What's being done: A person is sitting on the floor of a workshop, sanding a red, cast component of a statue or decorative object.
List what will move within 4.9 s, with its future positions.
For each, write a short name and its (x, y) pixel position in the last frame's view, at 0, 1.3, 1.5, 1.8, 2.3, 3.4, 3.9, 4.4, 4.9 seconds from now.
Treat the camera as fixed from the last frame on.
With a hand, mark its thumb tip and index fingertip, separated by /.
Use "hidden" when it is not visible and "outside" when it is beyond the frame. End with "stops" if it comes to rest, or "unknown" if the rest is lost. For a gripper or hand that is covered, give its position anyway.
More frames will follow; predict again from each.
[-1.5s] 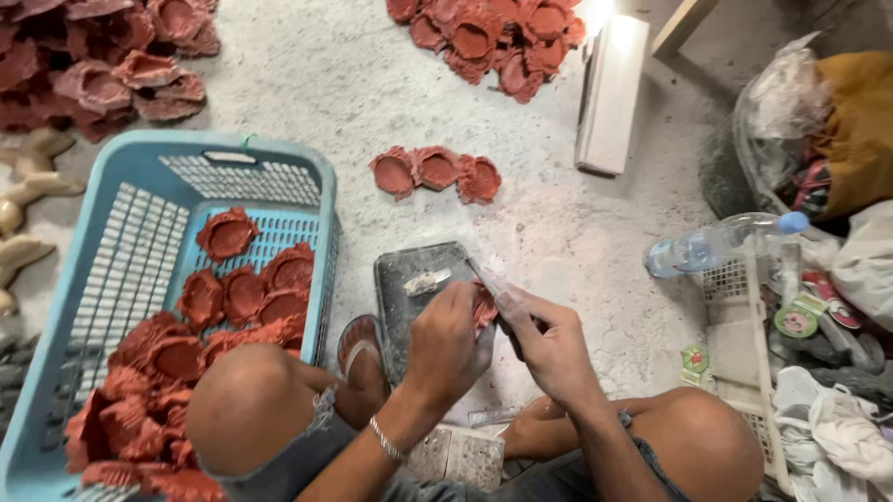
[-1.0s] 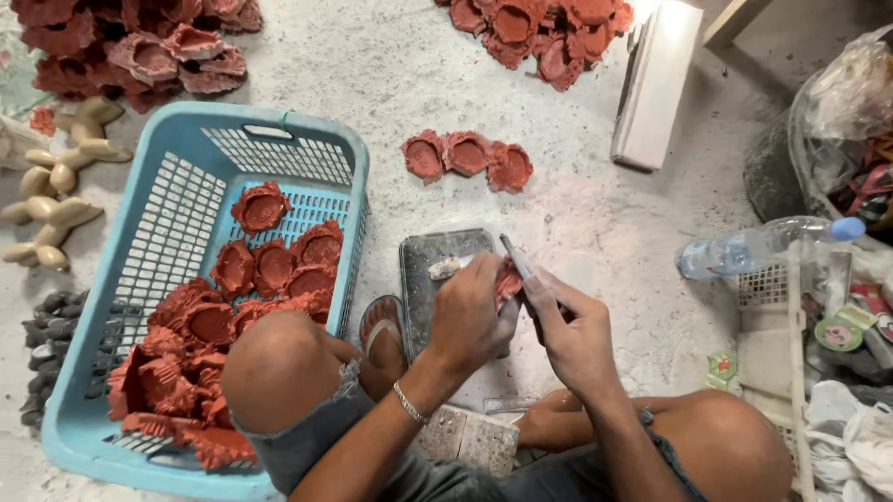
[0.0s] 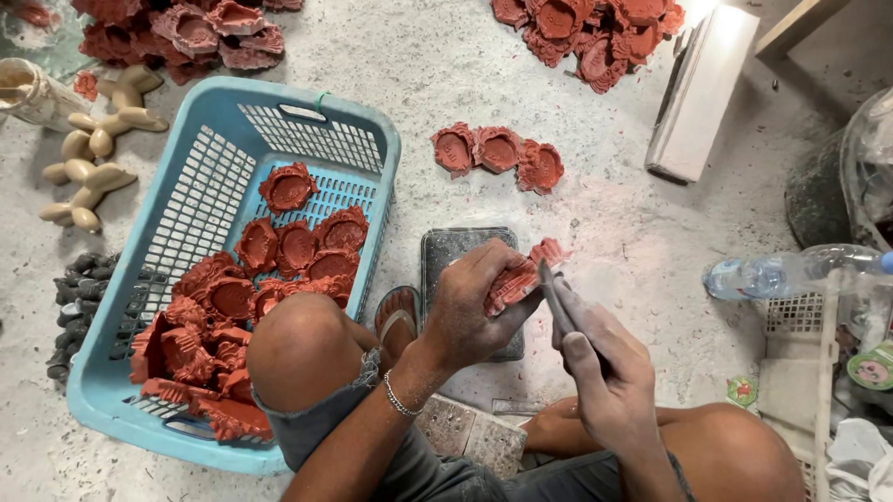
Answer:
red cast decorative piece: (519, 279) (522, 280) (505, 260) (512, 265) (518, 273) (528, 308) (518, 292) (526, 309) (533, 313)
folded dark sandpaper: (555, 304) (559, 305) (576, 329) (574, 329) (551, 306) (562, 303) (569, 316) stops
left hand: (544, 291)/(526, 277) (526, 284)/(520, 283) (513, 264)/(505, 275) (524, 269)/(505, 268) (540, 282)/(524, 284) (534, 308)/(522, 294) (526, 299)/(510, 287) (531, 306)/(517, 294) (539, 312)/(525, 295)
right hand: (575, 336)/(557, 285) (576, 304)/(559, 334) (584, 336)/(536, 308) (594, 368)/(560, 306) (558, 320)/(525, 291) (563, 319)/(565, 300) (576, 328)/(572, 326) (571, 327)/(560, 321) (571, 324)/(564, 317)

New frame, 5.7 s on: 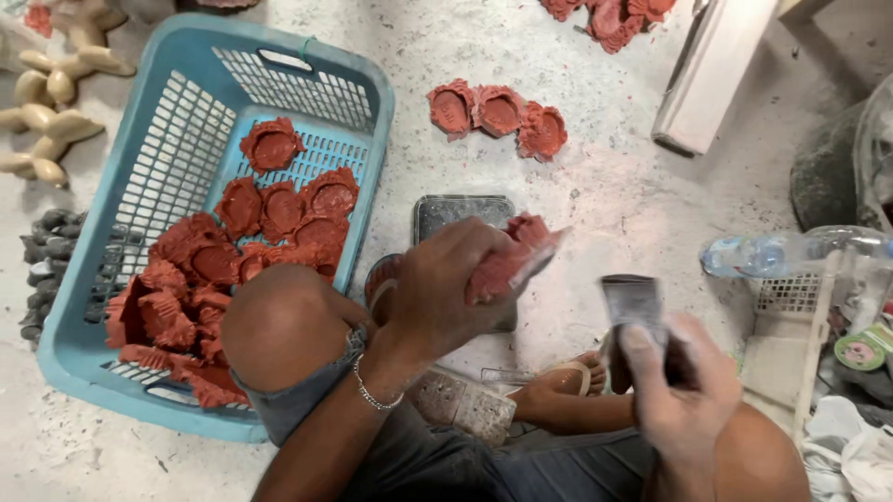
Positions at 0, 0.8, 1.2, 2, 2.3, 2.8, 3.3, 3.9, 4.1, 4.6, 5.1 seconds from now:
red cast decorative piece: (511, 261) (526, 265) (541, 301) (566, 323) (564, 328) (555, 309) (531, 288) (547, 302) (533, 295) (538, 300) (551, 312)
folded dark sandpaper: (636, 317) (649, 296) (654, 273) (670, 278) (687, 271) (635, 215) (661, 243) (615, 287) (613, 287) (609, 285) (610, 295)
left hand: (509, 275)/(507, 256) (542, 285)/(524, 244) (542, 263)/(538, 229) (572, 319)/(605, 258) (560, 327)/(588, 240) (587, 341)/(588, 228) (557, 320)/(564, 221) (585, 334)/(566, 223) (587, 321)/(565, 237) (581, 326)/(555, 234) (584, 340)/(564, 240)
right hand: (616, 333)/(610, 324) (602, 308)/(632, 259) (613, 281)/(635, 234) (643, 282)/(629, 271) (656, 280)/(651, 301) (613, 242)/(634, 199) (670, 262)/(659, 278) (626, 311)/(630, 288) (624, 307)/(625, 302) (630, 310)/(628, 318) (628, 322)/(631, 319)

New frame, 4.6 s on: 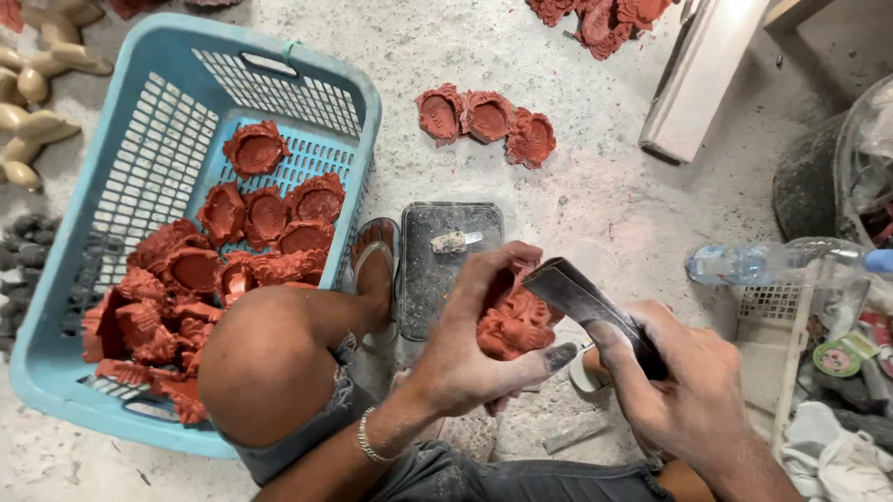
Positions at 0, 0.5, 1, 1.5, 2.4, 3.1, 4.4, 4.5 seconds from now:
red cast decorative piece: (515, 325) (528, 337) (524, 336) (518, 329) (507, 314) (512, 342) (530, 343) (528, 338)
folded dark sandpaper: (586, 307) (587, 316) (593, 325) (679, 296) (564, 296) (645, 318) (586, 305) (582, 299)
left hand: (557, 352)/(532, 258) (561, 365)/(541, 264) (560, 384)/(553, 274) (559, 365)/(536, 267) (539, 352)/(513, 251) (549, 401)/(545, 277) (568, 386)/(550, 278) (560, 383)/(541, 273)
right hand: (606, 332)/(605, 340) (605, 344)/(608, 341) (609, 349)/(610, 349) (686, 326)/(664, 349) (582, 336)/(571, 357) (662, 379)/(632, 274) (600, 343)/(605, 305) (596, 338)/(603, 295)

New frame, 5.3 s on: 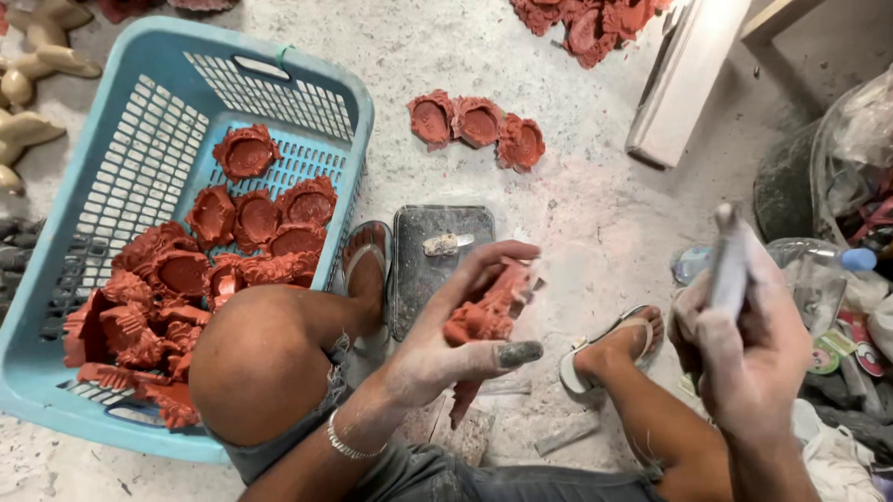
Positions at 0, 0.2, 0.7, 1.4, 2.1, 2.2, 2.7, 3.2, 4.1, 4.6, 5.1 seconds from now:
red cast decorative piece: (490, 315) (512, 335) (536, 319) (487, 286) (484, 289) (502, 296) (508, 296) (508, 297) (520, 298) (518, 305) (495, 287)
folded dark sandpaper: (728, 268) (662, 308) (626, 261) (611, 246) (569, 257) (568, 244) (576, 245) (570, 250) (669, 210) (579, 249) (669, 259)
left hand: (528, 351)/(525, 253) (532, 366)/(554, 266) (513, 305)/(534, 292) (516, 305)/(513, 263) (535, 300)/(527, 271) (530, 307)/(526, 286) (535, 319)/(538, 286) (543, 313)/(545, 285) (551, 319)/(545, 292) (538, 328)/(556, 303) (516, 303)/(505, 266)
right hand: (707, 288)/(720, 214) (616, 336)/(642, 286) (578, 306)/(585, 274) (614, 282)/(611, 235) (583, 299)/(590, 244) (581, 294)/(583, 235) (585, 287)/(589, 233) (580, 278)/(585, 226) (683, 232)/(684, 179) (594, 287)/(607, 233) (682, 291)/(723, 227)

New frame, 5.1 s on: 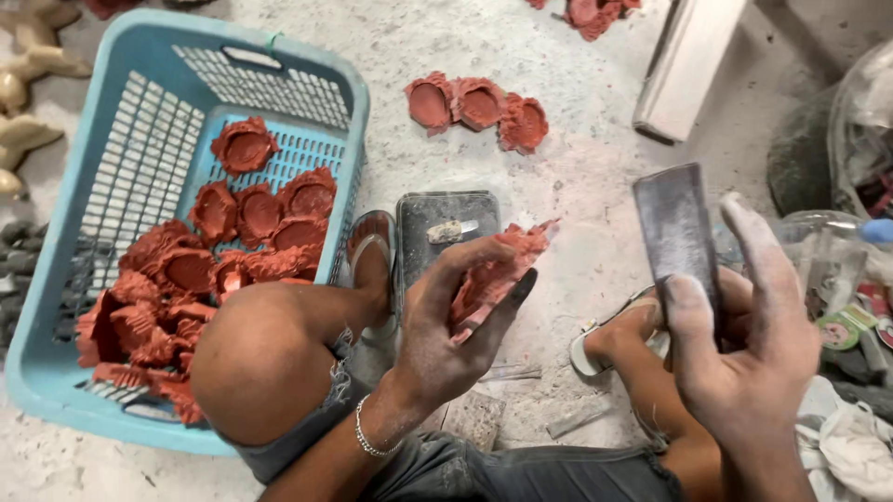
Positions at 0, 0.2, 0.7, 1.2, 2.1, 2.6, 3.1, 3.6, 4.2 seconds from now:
red cast decorative piece: (495, 276) (497, 277) (514, 298) (477, 260) (493, 273) (500, 283) (508, 283) (474, 260) (497, 266)
folded dark sandpaper: (678, 241) (608, 264) (575, 256) (614, 282) (568, 262) (569, 244) (557, 257) (546, 248) (628, 263)
left hand: (518, 291)/(505, 254) (526, 289)/(508, 257) (534, 308)/(532, 272) (496, 285)/(493, 248) (515, 291)/(504, 256) (515, 296)/(504, 248) (535, 298)/(524, 258) (493, 273)/(485, 241) (504, 285)/(487, 243)
right hand: (692, 275)/(737, 205) (617, 304)/(646, 245) (583, 293)/(596, 249) (619, 338)/(621, 275) (582, 306)/(585, 240) (578, 294)/(575, 228) (598, 319)/(569, 260) (589, 310)/(550, 246) (643, 309)/(631, 286)

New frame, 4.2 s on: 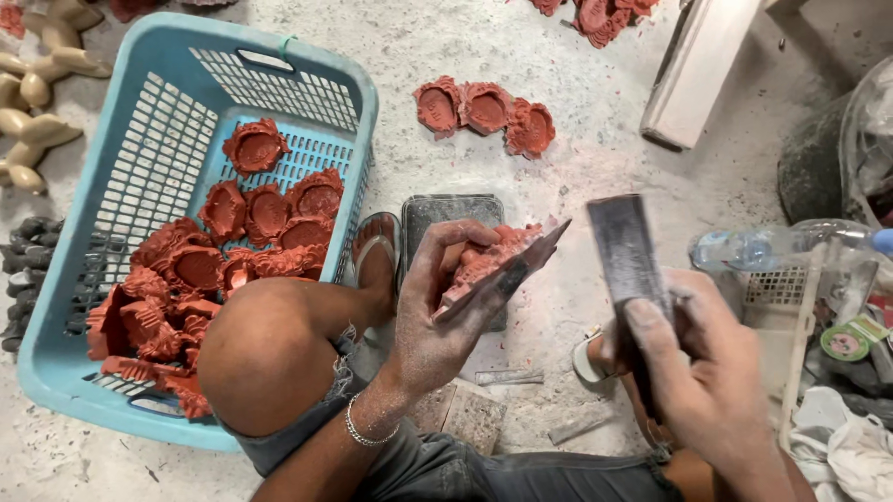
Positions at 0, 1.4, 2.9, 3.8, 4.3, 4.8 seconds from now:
red cast decorative piece: (498, 265) (498, 291) (503, 282) (519, 284) (502, 287) (503, 293)
folded dark sandpaper: (629, 265) (577, 280) (566, 284) (622, 254) (563, 279) (527, 267)
left hand: (505, 284)/(489, 243) (533, 317)/(529, 274) (524, 308)/(504, 269) (541, 302)/(509, 265) (537, 295)/(502, 265) (532, 312)/(509, 258)
right hand: (643, 311)/(632, 289) (593, 315)/(595, 319) (577, 314)/(587, 324) (635, 285)/(632, 322) (573, 312)/(579, 295) (576, 317)/(559, 291)

